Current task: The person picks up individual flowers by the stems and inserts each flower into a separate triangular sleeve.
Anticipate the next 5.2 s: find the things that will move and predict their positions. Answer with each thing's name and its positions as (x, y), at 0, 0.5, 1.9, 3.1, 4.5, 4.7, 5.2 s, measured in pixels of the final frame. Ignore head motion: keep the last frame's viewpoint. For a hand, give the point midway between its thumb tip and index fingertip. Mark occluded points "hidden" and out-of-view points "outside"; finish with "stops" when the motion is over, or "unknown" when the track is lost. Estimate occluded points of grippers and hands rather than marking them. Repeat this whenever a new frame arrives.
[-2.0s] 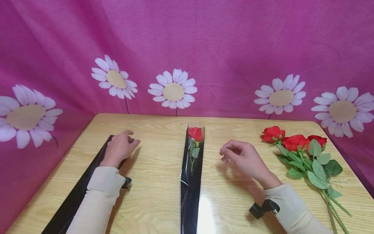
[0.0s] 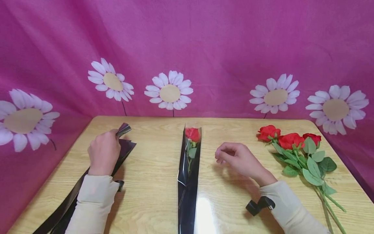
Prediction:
black triangular flower sleeve: (79, 183) (99, 185) (149, 180) (157, 176) (156, 182) stops
left hand: (123, 135) (149, 127) (203, 147) (210, 154) (208, 160) stops
right hand: (218, 154) (218, 153) (220, 143) (218, 149) (215, 160) stops

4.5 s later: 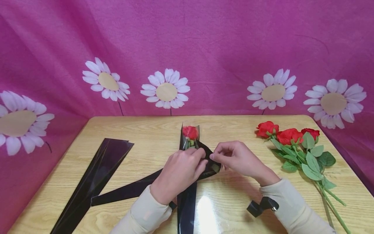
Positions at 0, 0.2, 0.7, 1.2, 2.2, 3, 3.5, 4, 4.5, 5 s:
black triangular flower sleeve: (152, 181) (152, 181) (150, 183) (150, 187) (150, 191) (150, 192) (150, 193) stops
right hand: (213, 158) (213, 158) (214, 160) (214, 160) (215, 157) (218, 156) (217, 154) (217, 157) (217, 156) (219, 152)

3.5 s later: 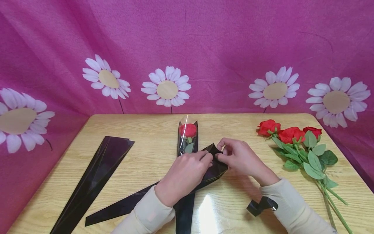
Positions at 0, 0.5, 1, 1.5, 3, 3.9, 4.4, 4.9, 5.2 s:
red rose with leafy stem: (306, 161) (306, 161) (306, 161) (306, 161) (306, 161) (306, 161) (300, 154) (300, 152) (300, 150)
right hand: (218, 153) (218, 156) (218, 155) (220, 151) (247, 136) (295, 143) (296, 150) unknown

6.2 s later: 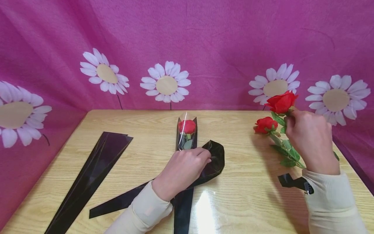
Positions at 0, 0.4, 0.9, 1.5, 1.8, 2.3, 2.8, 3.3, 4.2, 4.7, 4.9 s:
red rose with leafy stem: (290, 135) (291, 130) (289, 127) (288, 122) (294, 116) (298, 115) (283, 118) (256, 130) (242, 134) (235, 137) (231, 140)
right hand: (287, 119) (289, 112) (292, 105) (302, 100) (310, 96) (324, 93) (302, 100) (278, 107) (262, 111) (254, 114) (250, 116)

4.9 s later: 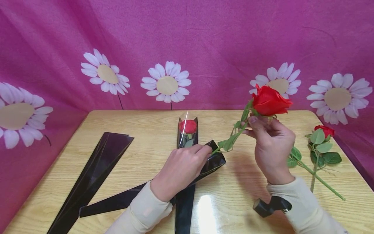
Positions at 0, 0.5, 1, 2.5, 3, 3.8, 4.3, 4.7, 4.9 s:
red rose with leafy stem: (232, 139) (226, 143) (219, 146) (221, 156) (222, 161) (217, 152) (215, 151) stops
left hand: (211, 154) (211, 152) (211, 151) (216, 157) (219, 159) (213, 150) stops
right hand: (251, 115) (240, 121) (232, 126) (224, 145) (226, 153) (234, 136) (238, 130) (231, 135) (226, 139)

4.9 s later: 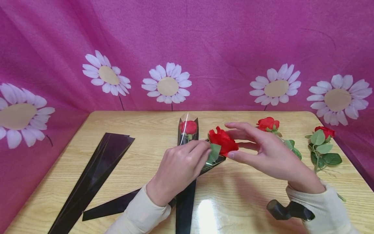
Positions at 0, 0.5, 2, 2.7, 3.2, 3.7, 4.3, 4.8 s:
black triangular flower sleeve: (152, 189) (152, 191) (158, 194) (158, 192) (172, 180) (194, 169) (198, 152) (200, 156)
red rose with leafy stem: (213, 153) (210, 157) hidden (206, 158) (205, 160) (209, 149) (210, 134) (211, 127)
left hand: (213, 149) (213, 150) (217, 153) (216, 146) (207, 149) (205, 142) (205, 137) (205, 135)
right hand: (227, 139) (219, 148) (214, 160) (215, 160) (225, 150) (237, 132) (244, 116) (211, 145)

